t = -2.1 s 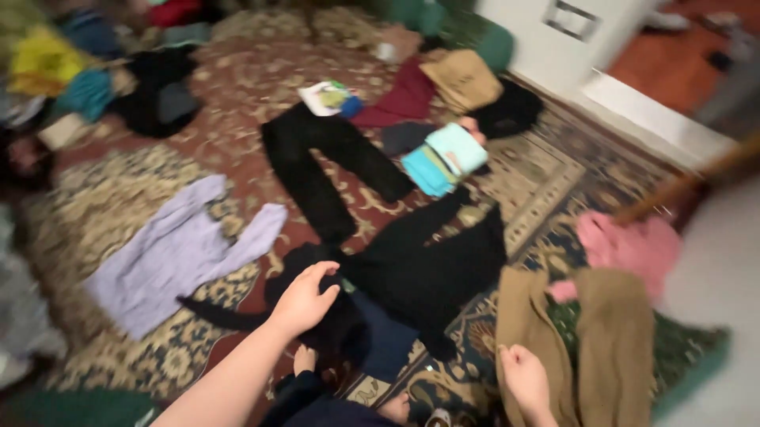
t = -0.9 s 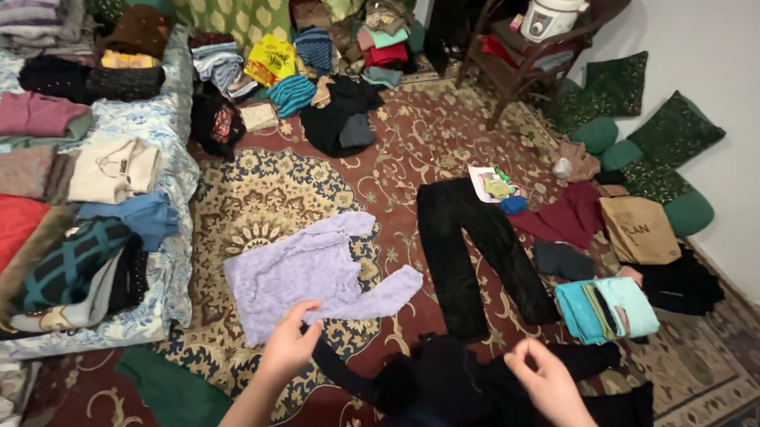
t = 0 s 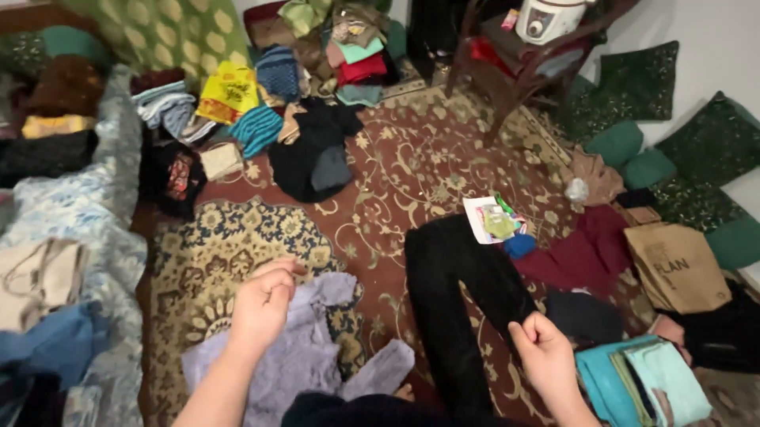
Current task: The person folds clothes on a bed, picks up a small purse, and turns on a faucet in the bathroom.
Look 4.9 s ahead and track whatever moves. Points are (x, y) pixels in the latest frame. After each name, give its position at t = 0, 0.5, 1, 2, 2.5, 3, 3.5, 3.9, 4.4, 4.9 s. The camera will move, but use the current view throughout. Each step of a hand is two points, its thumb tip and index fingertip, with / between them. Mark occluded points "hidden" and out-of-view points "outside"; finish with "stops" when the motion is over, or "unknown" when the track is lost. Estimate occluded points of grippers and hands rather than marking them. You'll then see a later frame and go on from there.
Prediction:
small white scrap: hidden hidden (426, 189) (426, 189) (426, 189) (426, 189) (439, 180) (476, 166) (563, 133) (658, 187)
left hand: (282, 287)/(291, 303) (365, 155)/(372, 170) (402, 64)/(403, 72) (468, 44)/(474, 49) (475, 101)/(481, 105) (460, 157)/(470, 161) (448, 157)/(456, 162) (493, 126)/(496, 136) (564, 128)/(566, 138) (657, 184)/(663, 192)
right hand: (513, 327)/(537, 346) (539, 257)/(557, 274) (488, 152)/(496, 159) (469, 116)/(467, 121) (447, 158)/(446, 163) (418, 196)/(421, 198) (437, 177)/(437, 181) (495, 132)/(493, 134) (527, 170)/(525, 172) (648, 292)/(646, 293)

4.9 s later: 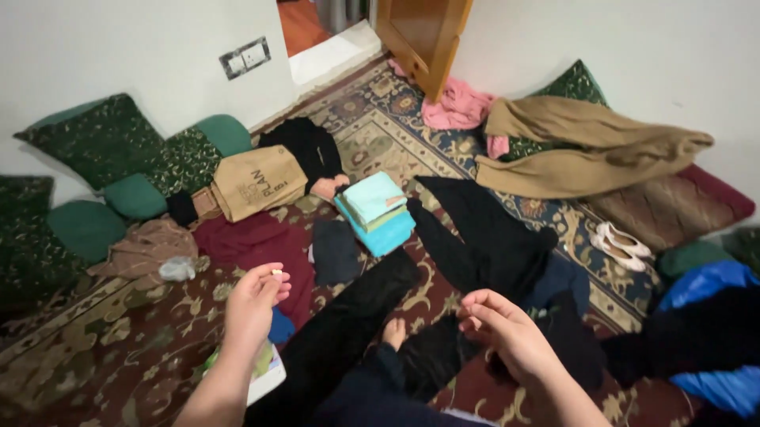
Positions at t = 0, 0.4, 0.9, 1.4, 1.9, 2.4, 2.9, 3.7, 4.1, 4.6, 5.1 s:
small white scrap: (277, 273) (373, 114) (401, 41) (349, 24) outside outside outside outside outside outside outside
left hand: (278, 277)/(284, 267) (373, 110)/(377, 112) (405, 32)/(405, 39) (352, 19)/(348, 19) outside outside outside outside outside outside outside
right hand: (472, 307)/(468, 306) (551, 173)/(544, 173) (552, 45)/(546, 50) outside outside outside outside outside outside outside outside

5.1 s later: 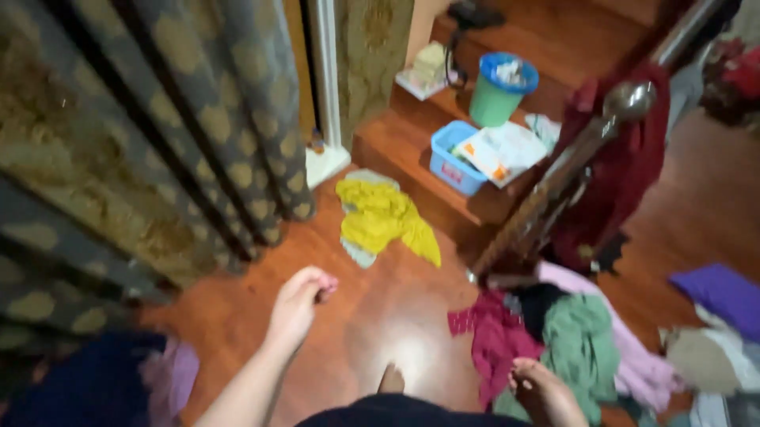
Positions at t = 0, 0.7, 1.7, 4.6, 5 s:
small white scrap: (498, 350) (489, 188) hidden hidden hidden
left hand: (322, 286)/(328, 287) (319, 136)/(324, 136) (368, 75)/(376, 83) unknown
right hand: (518, 365)/(517, 363) (485, 191)/(484, 187) (516, 62)/(516, 66) unknown

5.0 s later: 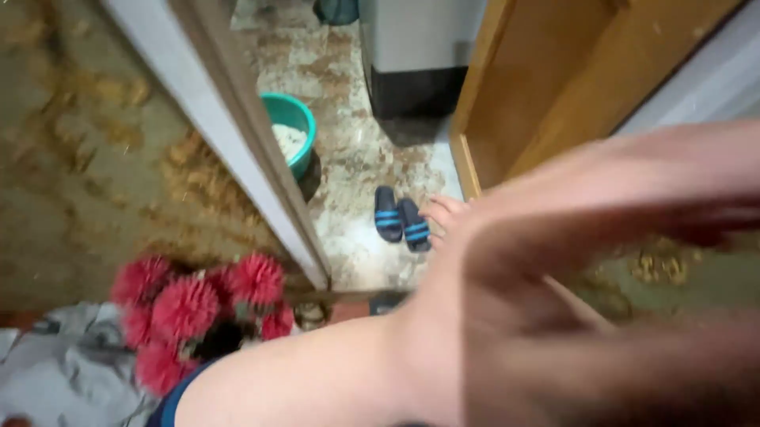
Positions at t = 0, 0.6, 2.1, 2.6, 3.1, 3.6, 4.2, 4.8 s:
left hand: outside (341, 58)/(320, 38) (247, 80)/(205, 52) (253, 80)/(206, 54) (242, 112)/(191, 88) (207, 46)/(179, 44) (215, 79)/(176, 78) (221, 102)/(183, 99)
right hand: (427, 252)/(418, 223) (410, 119)/(395, 105) (315, 3)/(304, 8) (301, 5)/(293, 11) outside/(219, 3) (231, 10)/(213, 19) (240, 13)/(226, 23) outside/(236, 1)

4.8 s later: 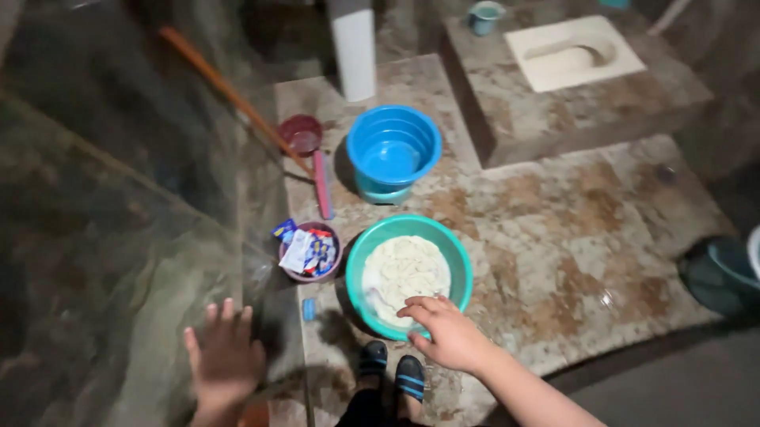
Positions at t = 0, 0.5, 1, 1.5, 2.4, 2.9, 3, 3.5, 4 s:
left hand: (258, 345)/(246, 310) (370, 277)/(377, 243) (478, 265)/(489, 237) (602, 265)/(619, 246) outside outside outside outside outside
right hand: (411, 337)/(399, 316) (520, 344)/(521, 322) (686, 378)/(688, 353) outside outside outside outside outside outside

